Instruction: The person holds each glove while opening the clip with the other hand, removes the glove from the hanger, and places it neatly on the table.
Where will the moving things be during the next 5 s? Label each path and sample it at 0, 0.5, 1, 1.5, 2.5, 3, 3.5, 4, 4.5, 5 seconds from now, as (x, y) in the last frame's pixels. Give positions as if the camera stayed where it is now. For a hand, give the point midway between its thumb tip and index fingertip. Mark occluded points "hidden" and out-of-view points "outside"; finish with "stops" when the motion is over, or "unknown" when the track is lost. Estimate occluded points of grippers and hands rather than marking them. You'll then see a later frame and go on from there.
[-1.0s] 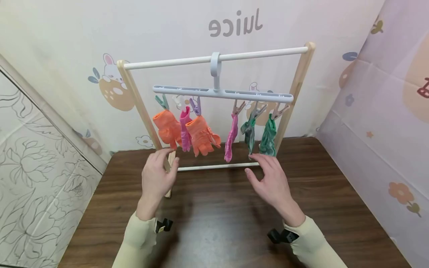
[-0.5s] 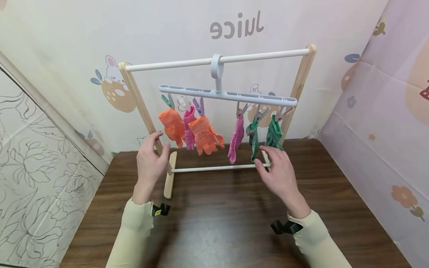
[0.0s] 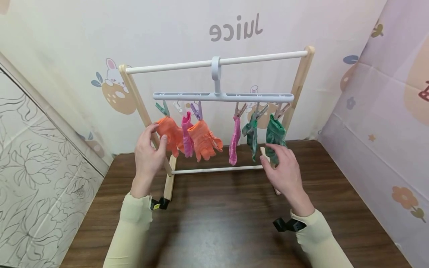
orange knit glove: (170, 134) (170, 134) (170, 134) (170, 134) (170, 134) (171, 159) (172, 160) (177, 158) (177, 155) (174, 155)
left hand: (167, 130) (166, 129) (166, 129) (157, 122) (164, 129) (165, 132) (163, 132) (162, 130) (163, 129) (159, 128)
right hand: (272, 151) (267, 153) (250, 157) (224, 162) (185, 168) (173, 161) (171, 158) (178, 155) (179, 156) (174, 157)

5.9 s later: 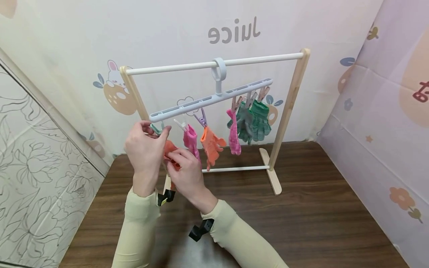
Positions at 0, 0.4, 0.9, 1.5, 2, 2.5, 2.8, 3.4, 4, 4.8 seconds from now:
orange knit glove: (170, 151) (170, 148) (170, 151) (179, 163) (197, 179) (219, 186) (236, 190) (261, 206) (267, 218) (268, 219)
left hand: (165, 125) (161, 122) (162, 122) (163, 122) (162, 120) stops
right hand: (170, 158) (170, 156) (173, 157) (184, 160) (201, 166) (224, 171) (242, 172) (268, 186) (277, 196) (283, 199)

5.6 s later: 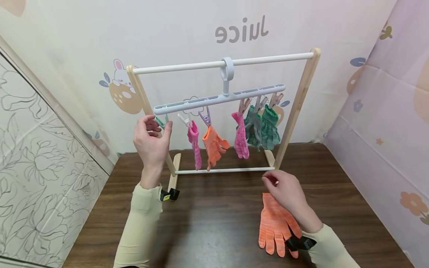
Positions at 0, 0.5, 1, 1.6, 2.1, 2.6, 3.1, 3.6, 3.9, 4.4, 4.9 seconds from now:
pink knit glove: (195, 144) (195, 144) (195, 144) (195, 144) (195, 144) (195, 147) (193, 149) (194, 150) (194, 153) (194, 157) (195, 157)
left hand: (167, 119) (169, 121) (173, 124) (172, 125) (171, 126) (172, 128) (165, 130) (186, 124) (189, 120) (192, 117) (189, 114)
right hand: (271, 180) (248, 169) (224, 159) (206, 151) (204, 148) (204, 147) (201, 147) (199, 148) stops

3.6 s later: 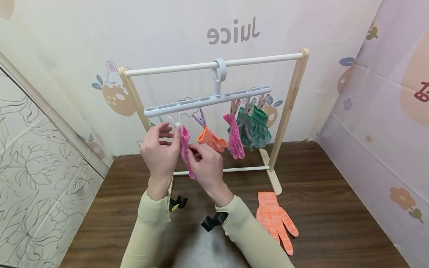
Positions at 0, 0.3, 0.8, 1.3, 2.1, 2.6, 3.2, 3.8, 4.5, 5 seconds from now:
pink knit glove: (186, 150) (186, 153) (186, 157) (186, 157) (191, 161) (203, 171) (220, 193) (228, 206) (231, 214) (230, 212)
left hand: (179, 125) (182, 121) (185, 118) (182, 115) stops
right hand: (193, 149) (192, 150) (191, 151) (192, 151) (203, 154) (220, 163) (237, 184) (245, 197) (250, 204) (255, 204)

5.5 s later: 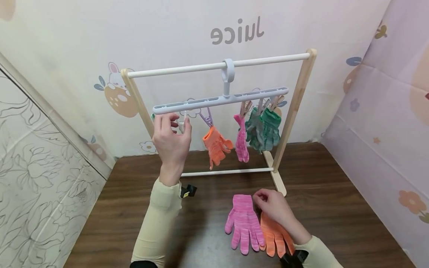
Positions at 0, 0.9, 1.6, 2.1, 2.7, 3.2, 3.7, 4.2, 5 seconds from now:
left hand: (188, 117) (189, 119) (190, 119) (190, 120) (190, 122) (199, 124) (209, 122) (211, 119) (214, 114)
right hand: (260, 199) (244, 165) (219, 148) (218, 143) (221, 146) (221, 148) (219, 149) stops

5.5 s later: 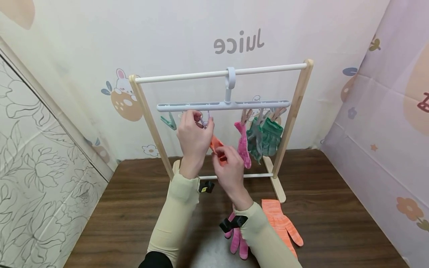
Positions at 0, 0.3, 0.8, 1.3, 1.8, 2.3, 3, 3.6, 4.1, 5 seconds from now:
orange knit glove: (217, 147) (218, 149) (214, 163) (216, 169) (216, 186) (209, 215) (210, 223) stops
left hand: (212, 116) (212, 116) (211, 116) (210, 115) (208, 116) (209, 116) (209, 117) (208, 117) (208, 120) (237, 147)
right hand: (220, 152) (221, 152) (222, 154) (225, 157) (226, 173) (217, 197) (225, 206) (233, 195) (251, 168) (261, 147)

